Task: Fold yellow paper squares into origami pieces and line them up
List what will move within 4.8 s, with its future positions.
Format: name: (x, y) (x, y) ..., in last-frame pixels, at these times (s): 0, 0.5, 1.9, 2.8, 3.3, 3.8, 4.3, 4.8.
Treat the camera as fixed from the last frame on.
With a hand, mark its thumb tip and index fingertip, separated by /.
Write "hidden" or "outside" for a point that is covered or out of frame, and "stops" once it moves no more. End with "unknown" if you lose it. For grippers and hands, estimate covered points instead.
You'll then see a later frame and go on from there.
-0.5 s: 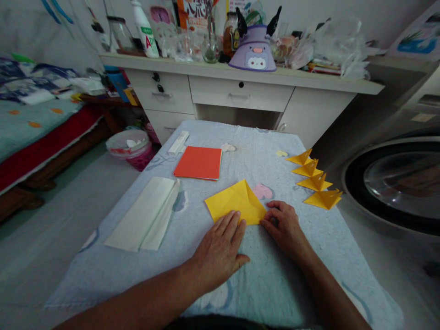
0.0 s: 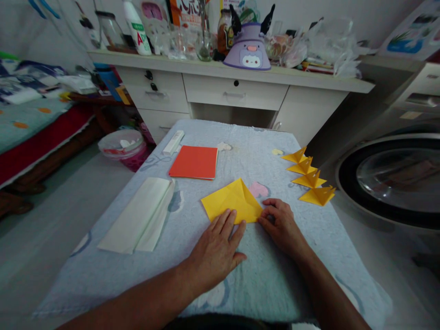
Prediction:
right hand: (260, 217)/(260, 220) (262, 217)/(261, 220) (265, 215)/(263, 219) (261, 215)/(263, 218) (265, 215)/(263, 219) (276, 223)/(267, 220) (257, 250)/(249, 225) (254, 253)/(248, 225)

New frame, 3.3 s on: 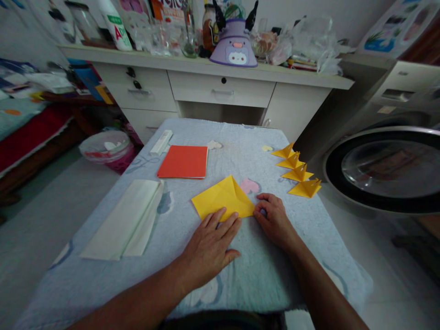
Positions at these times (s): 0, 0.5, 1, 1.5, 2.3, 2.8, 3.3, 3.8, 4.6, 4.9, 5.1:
right hand: (256, 210)/(255, 214) (266, 218)/(258, 215) (250, 245)/(240, 221) (246, 248)/(240, 221) (261, 229)/(252, 215) (258, 210)/(255, 212) (257, 209)/(255, 211) (250, 213)/(255, 212) (261, 206)/(260, 209) (261, 212)/(260, 207) (252, 211)/(260, 206)

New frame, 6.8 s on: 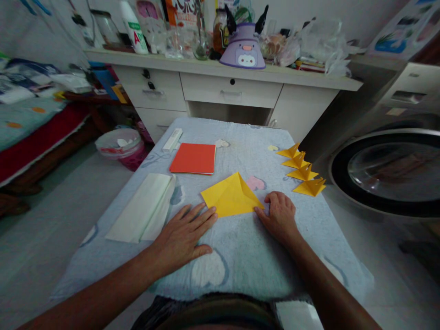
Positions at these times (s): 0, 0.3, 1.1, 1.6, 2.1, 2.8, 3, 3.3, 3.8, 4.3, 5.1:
partly folded yellow paper: (232, 195) (231, 196) (232, 196) (233, 196) (233, 194) (234, 186) (231, 181) (235, 184) (236, 186) (233, 189) (232, 191)
left hand: (211, 251)/(217, 219) (211, 243)/(217, 219) (210, 235)/(214, 222) (212, 203)/(214, 189) (214, 195)/(221, 177) (216, 191)/(224, 192) (216, 188)/(221, 185) (224, 213)/(227, 191) (215, 210)/(228, 198) (221, 211)/(228, 209) (229, 212)/(227, 215)
right hand: (257, 207)/(265, 202) (265, 205)/(266, 199) (257, 205)/(269, 183) (261, 202)/(261, 198) (263, 186)/(262, 181) (246, 205)/(232, 191) (253, 205)/(242, 203) (260, 205)/(251, 201) (261, 203)/(254, 200) (260, 205)/(255, 200) (259, 207)/(256, 205)

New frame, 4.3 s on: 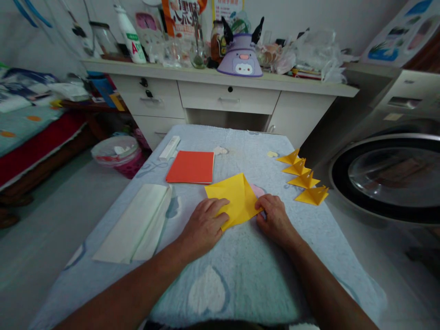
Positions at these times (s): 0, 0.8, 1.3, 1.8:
left hand: (220, 223)/(228, 220) (229, 225)/(227, 227) (230, 227)/(231, 229) (225, 214)/(224, 219)

